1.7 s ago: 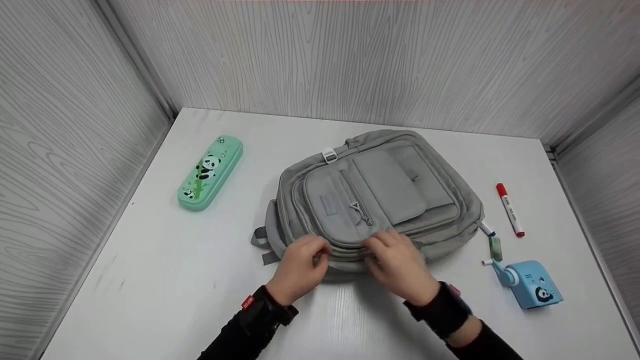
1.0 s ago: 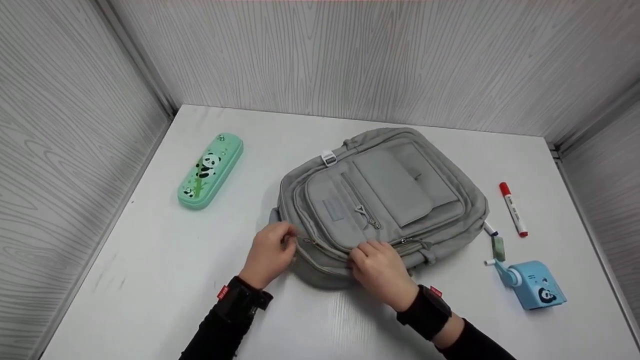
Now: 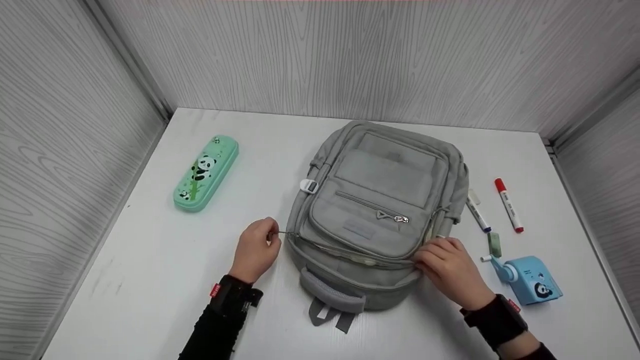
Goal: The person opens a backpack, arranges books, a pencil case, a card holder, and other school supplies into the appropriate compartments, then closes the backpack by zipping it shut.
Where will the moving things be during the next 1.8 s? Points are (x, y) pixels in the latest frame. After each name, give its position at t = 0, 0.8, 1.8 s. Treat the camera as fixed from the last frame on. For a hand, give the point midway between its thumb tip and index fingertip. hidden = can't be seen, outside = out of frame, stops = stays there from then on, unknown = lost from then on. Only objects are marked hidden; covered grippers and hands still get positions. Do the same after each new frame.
gray backpack: (378, 212) (371, 202) (374, 200)
left hand: (272, 231) (329, 261) (300, 194)
right hand: (411, 256) (380, 245) (375, 256)

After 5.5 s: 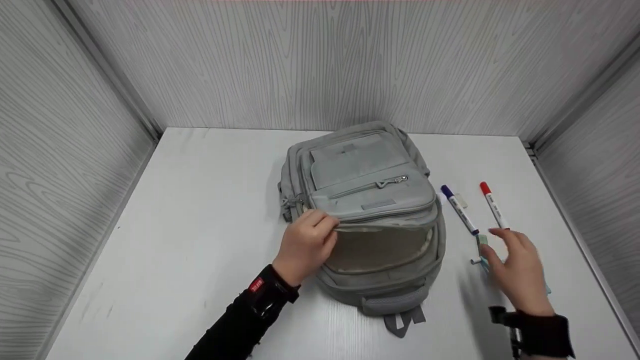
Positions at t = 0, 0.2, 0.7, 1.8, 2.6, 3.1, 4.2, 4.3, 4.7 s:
gray backpack: (364, 214) (364, 213) (364, 213) (361, 212) (363, 210) (364, 209) (364, 208) (363, 207) (350, 203)
blue panda pencil sharpener: (486, 264) (515, 271) (509, 259) hidden hidden hidden hidden hidden hidden
left hand: (332, 221) (331, 216) (330, 212) (330, 224) (334, 269) (284, 198) (296, 196) (296, 201) (294, 246)
right hand: (478, 235) (514, 265) (508, 258) (377, 215) (372, 266) (370, 259) (372, 246) (375, 244) (388, 229)

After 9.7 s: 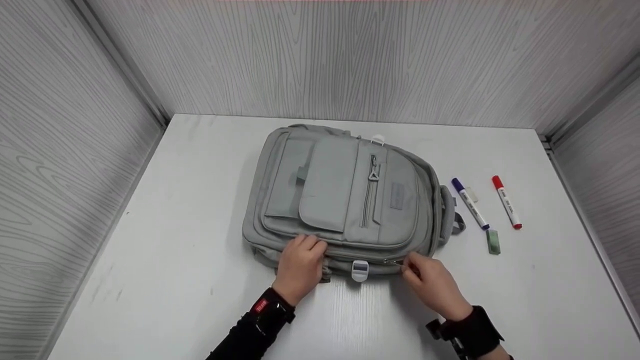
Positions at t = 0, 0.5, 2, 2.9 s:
left hand: (317, 245) (341, 253) (354, 249) (308, 239)
right hand: (400, 266) (376, 270) (384, 263) (426, 245)

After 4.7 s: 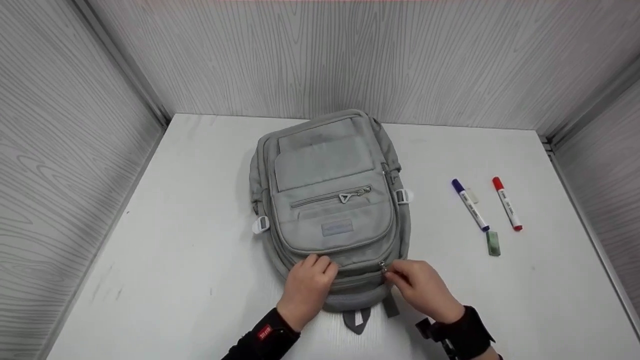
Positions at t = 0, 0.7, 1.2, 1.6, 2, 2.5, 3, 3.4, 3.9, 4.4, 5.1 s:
gray backpack: (331, 205) (326, 208) (324, 206) (334, 199) (341, 196) stops
left hand: (326, 261) (290, 255) (270, 248) (260, 223) (260, 213) (326, 246) (317, 249) (315, 254) stops
right hand: (385, 273) (388, 235) (387, 213) (379, 237) (369, 245) (360, 247) (382, 221) (401, 199) (398, 201) (388, 198) (368, 230)

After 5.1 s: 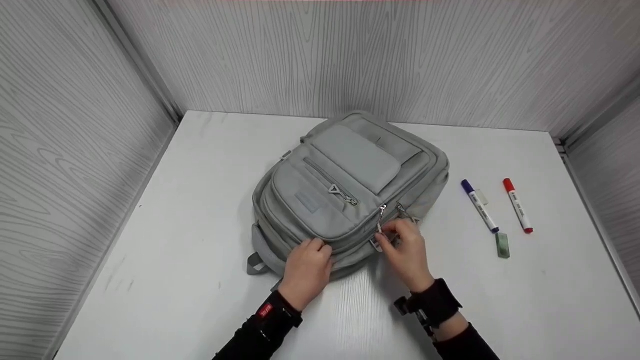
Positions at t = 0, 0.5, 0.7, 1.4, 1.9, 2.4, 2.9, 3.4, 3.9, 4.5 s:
gray backpack: (348, 194) (348, 193) (348, 193) (349, 193) (349, 194) (349, 194) (350, 195) (356, 203) (363, 210) (363, 210)
left hand: (325, 251) (379, 241) (384, 236) (374, 229) (331, 248) (296, 249) (321, 251) (292, 240) (286, 240) (288, 235)
right hand: (376, 228) (386, 225) (398, 206) (386, 188) (389, 189) (385, 194) (334, 231) (362, 237) (407, 236) (370, 244)

